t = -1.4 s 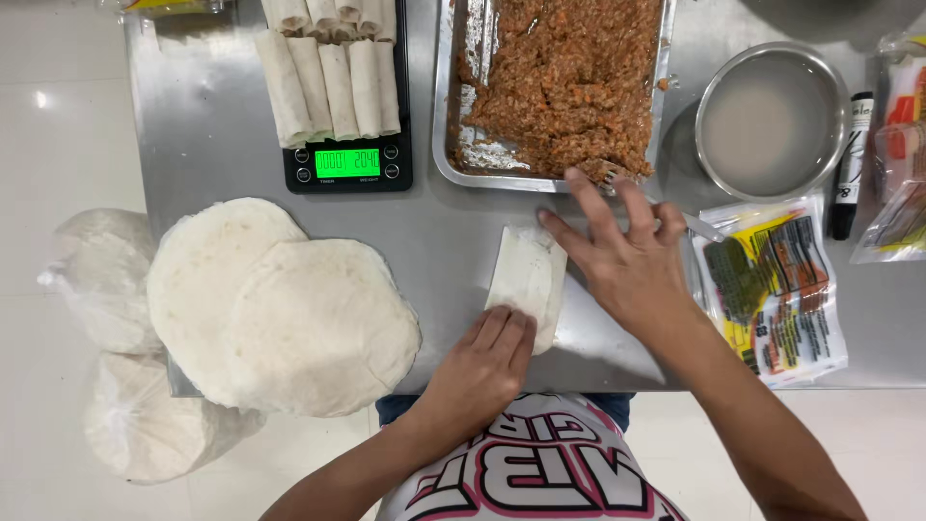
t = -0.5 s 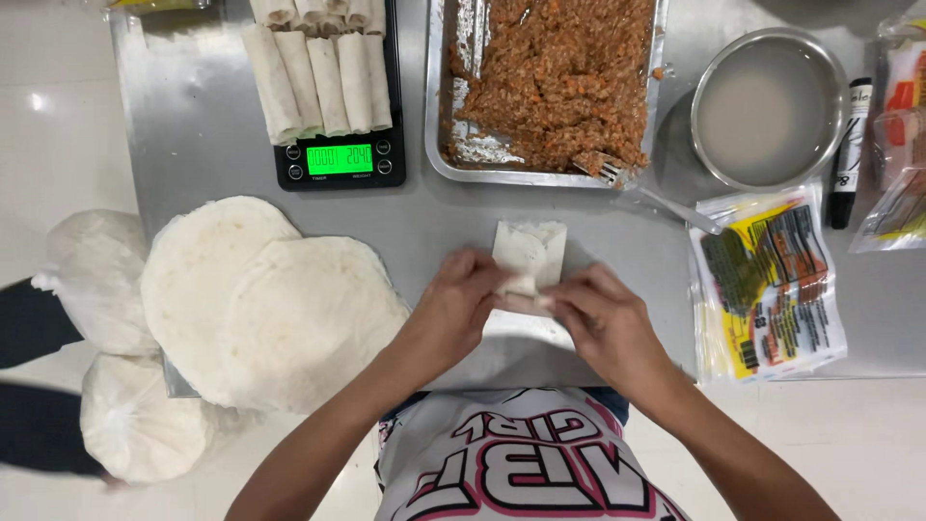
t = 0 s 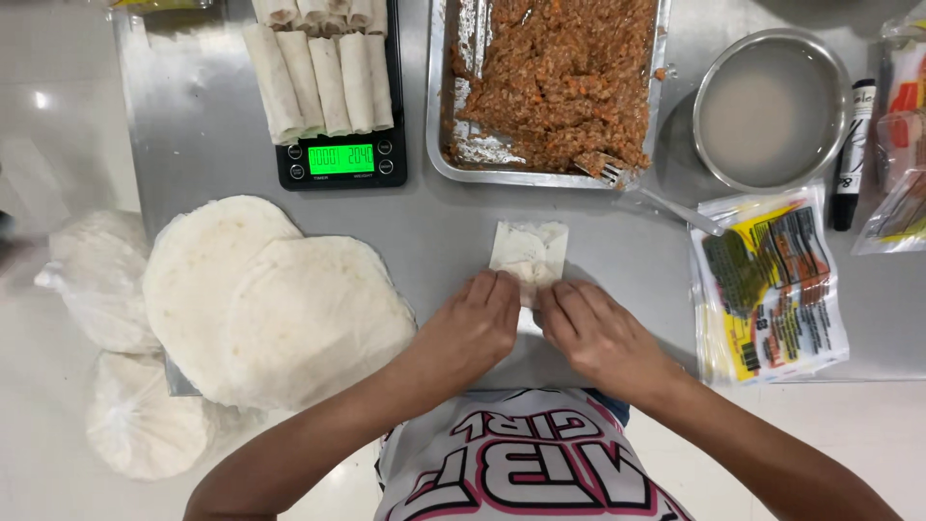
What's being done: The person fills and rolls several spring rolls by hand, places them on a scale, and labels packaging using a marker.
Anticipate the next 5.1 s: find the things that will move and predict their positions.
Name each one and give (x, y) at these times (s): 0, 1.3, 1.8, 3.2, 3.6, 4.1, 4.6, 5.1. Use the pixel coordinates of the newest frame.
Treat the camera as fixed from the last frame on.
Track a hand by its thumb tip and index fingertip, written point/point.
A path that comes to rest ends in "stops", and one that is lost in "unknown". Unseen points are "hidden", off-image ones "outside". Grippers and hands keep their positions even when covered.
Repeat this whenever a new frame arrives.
spring roll in white wrapper: (527, 269) (534, 245) (529, 248) (533, 250) (531, 258) (488, 197) (404, 141) (310, 79)
left hand: (501, 305)/(510, 290) (499, 246)/(517, 215) (507, 262)/(510, 217) (503, 259)/(516, 232) (506, 276)/(514, 248) (492, 217)/(481, 194) (272, 103)/(291, 80) (394, 361)/(385, 353)
right hand: (542, 317)/(543, 296) (552, 257)/(550, 231) (551, 256)/(543, 214) (542, 265)/(540, 222) (544, 266)/(543, 246) (553, 259)/(562, 208) (572, 257)/(564, 235) (508, 271)/(498, 249)

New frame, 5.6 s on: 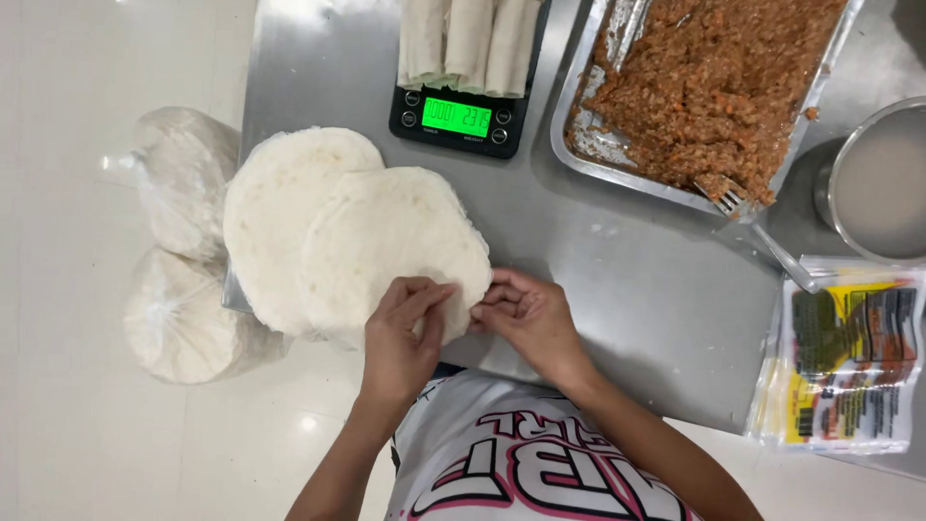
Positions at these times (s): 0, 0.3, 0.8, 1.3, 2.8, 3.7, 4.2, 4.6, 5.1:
white spring roll wrapper: (395, 253) (392, 252) (390, 244) (397, 219) (608, 359) (628, 288) stops
metal fork: (765, 240) (765, 240) (765, 240) (765, 240) (765, 240) (774, 166) (818, 152) (819, 137) (759, 161)
left hand: (443, 305)/(453, 287) (453, 307)/(457, 306) (427, 289)/(424, 288) (354, 239)/(357, 243) (527, 349)/(555, 346) (629, 197)/(617, 191) (631, 186)/(627, 170) (632, 182)/(627, 176) (633, 185)/(613, 179)
right hand: (468, 312)/(470, 277) (467, 313)/(469, 283) (455, 294)/(457, 273) (464, 296)/(456, 235) (699, 374)/(662, 347) (829, 201)/(809, 175) (920, 204)/(869, 171) (855, 218)/(847, 170) (801, 218)/(777, 179)

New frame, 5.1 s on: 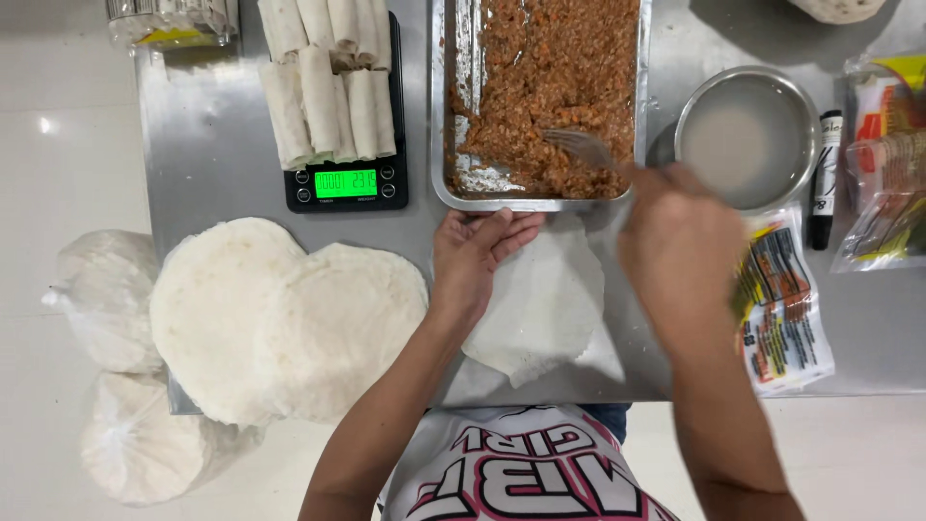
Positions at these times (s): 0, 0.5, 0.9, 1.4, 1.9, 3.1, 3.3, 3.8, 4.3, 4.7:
white spring roll wrapper: (530, 300) (530, 300) (530, 300) (530, 300) (524, 271) (523, 276) (519, 291) (513, 293) (509, 302) (515, 296)
metal fork: (611, 159) (650, 175) (643, 210) (572, 330) (628, 207) (647, 230) stops
left hand: (509, 208)/(495, 205) (508, 210)/(507, 203) (526, 268)/(516, 234) (466, 364)/(481, 351) (545, 283)/(531, 284) (530, 319)/(535, 311) (542, 373)/(533, 327) (505, 355)/(523, 327) (502, 356)/(519, 330) (502, 341)/(519, 328)
right hand: (650, 202)/(623, 173) (705, 177)/(684, 174) (686, 239)/(659, 221) (609, 351)/(593, 337) (632, 231)/(610, 218) (541, 307)/(532, 285) (554, 269)/(549, 237) (535, 293)/(534, 234) (497, 310)/(486, 243) (533, 371)/(521, 309)

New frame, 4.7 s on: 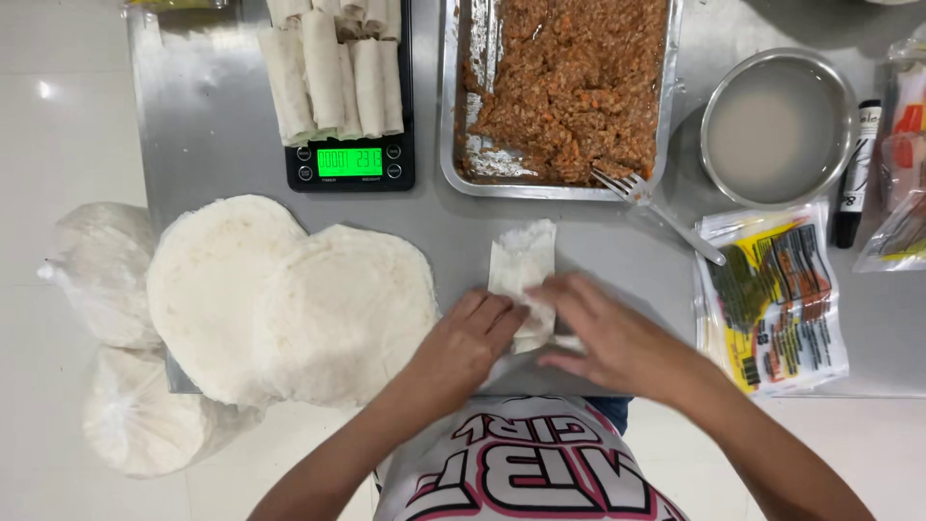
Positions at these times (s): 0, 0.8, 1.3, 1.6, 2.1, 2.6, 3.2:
white spring roll wrapper: (522, 284) (525, 251) (530, 240) (526, 260) (531, 256) (338, 17) (355, 80)
left hand: (507, 329)/(525, 317) (514, 287)/(524, 273) (493, 250)/(508, 220) (495, 271)/(509, 248) (535, 267)/(531, 238) (337, 83)/(357, 40) (394, 373)/(405, 380)
right hand: (538, 361)/(529, 297) (538, 287)/(533, 276) (546, 258)/(544, 221) (547, 267)/(544, 257) (537, 245)/(530, 221) (574, 257)/(567, 237) (492, 315)/(478, 292)

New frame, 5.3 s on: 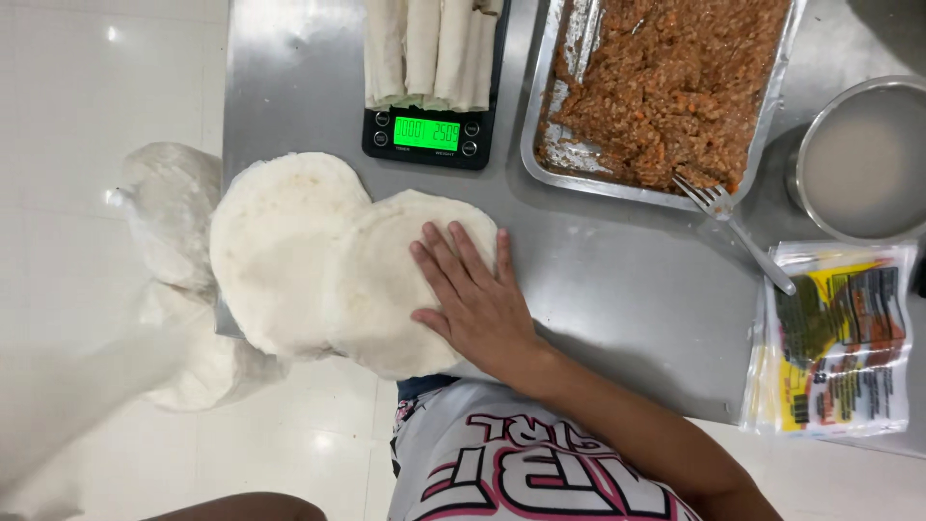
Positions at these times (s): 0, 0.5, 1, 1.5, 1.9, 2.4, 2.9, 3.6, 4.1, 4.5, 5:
white spring roll wrapper: (80, 412) (601, 358) (427, 280) (389, 273) stops
black and white marker: outside outside outside outside outside outside (616, 351) (578, 356) (555, 356) (556, 356) (565, 359)
black marker cap: outside outside outside outside outside outside (650, 420) (664, 356) stops
yellow printed plastic pouch: (842, 343) (842, 343) (858, 345) (631, 340) (595, 345) (586, 335) (588, 322) stops
yellow printed plastic pouch: hidden hidden hidden (902, 365) (863, 324) (853, 330) stops
left hand: (89, 404)/(51, 386) (495, 347)/(519, 322) (503, 346)/(497, 288) (610, 393)/(616, 355) (598, 385)/(602, 354) (595, 358)/(594, 334) (677, 388)/(644, 379) (643, 343)/(636, 322) (601, 324)/(570, 356) (599, 330)/(562, 342) (614, 327)/(580, 359)
right hand: (408, 315)/(414, 242) (700, 342)/(702, 325) (831, 351)/(853, 338) (715, 358)/(713, 329) (878, 359)/(872, 354) outside (669, 401)/(624, 419) (651, 353)/(656, 328) stops

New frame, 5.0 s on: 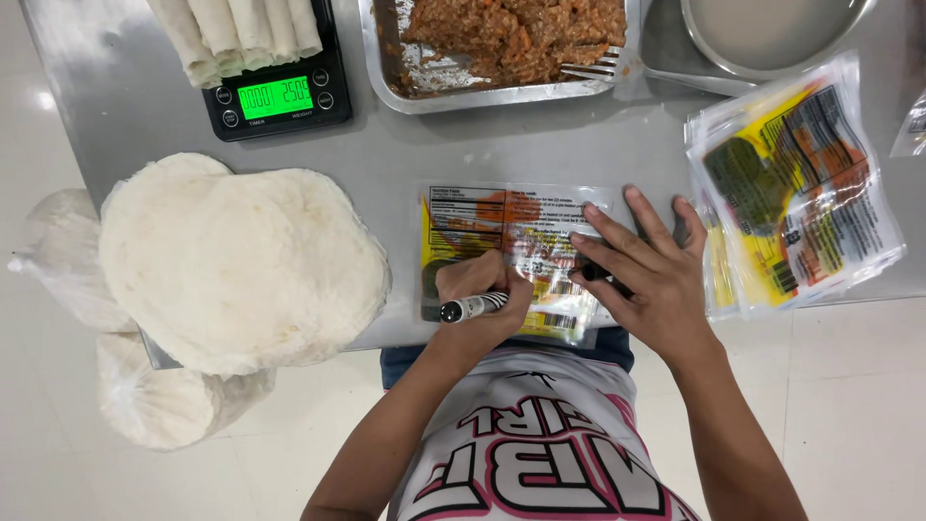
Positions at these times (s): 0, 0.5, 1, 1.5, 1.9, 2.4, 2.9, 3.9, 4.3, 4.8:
black and white marker: (476, 305) (375, 313) (307, 314) (382, 309) (386, 307) (389, 305) (394, 315) (350, 334) (420, 322) (464, 324)
black marker cap: (593, 271) (594, 270) (589, 268) (587, 268) (586, 268) (588, 266) (587, 268) (596, 260) (579, 306) (584, 304)
yellow printed plastic pouch: (514, 259) (514, 259) (514, 259) (514, 259) (514, 259) (514, 259) (514, 259) (514, 247) (556, 199) (561, 198)
left hand: (520, 256)/(493, 301) (413, 252)/(410, 255) (347, 246)/(337, 265) (421, 259)/(407, 294) (416, 259)/(407, 296) (432, 254)/(415, 270) (435, 262)/(423, 300) (384, 281)/(382, 282) (466, 268)/(467, 256) (511, 272)/(490, 309)
right hand: (572, 270)/(570, 243) (573, 268)/(571, 243) (570, 269)/(568, 242) (569, 268)/(567, 240) (568, 267)/(567, 241) (567, 268)/(565, 240) (568, 268)/(566, 241) (581, 260)/(581, 230) (571, 304)/(566, 275) (571, 301)/(566, 283)

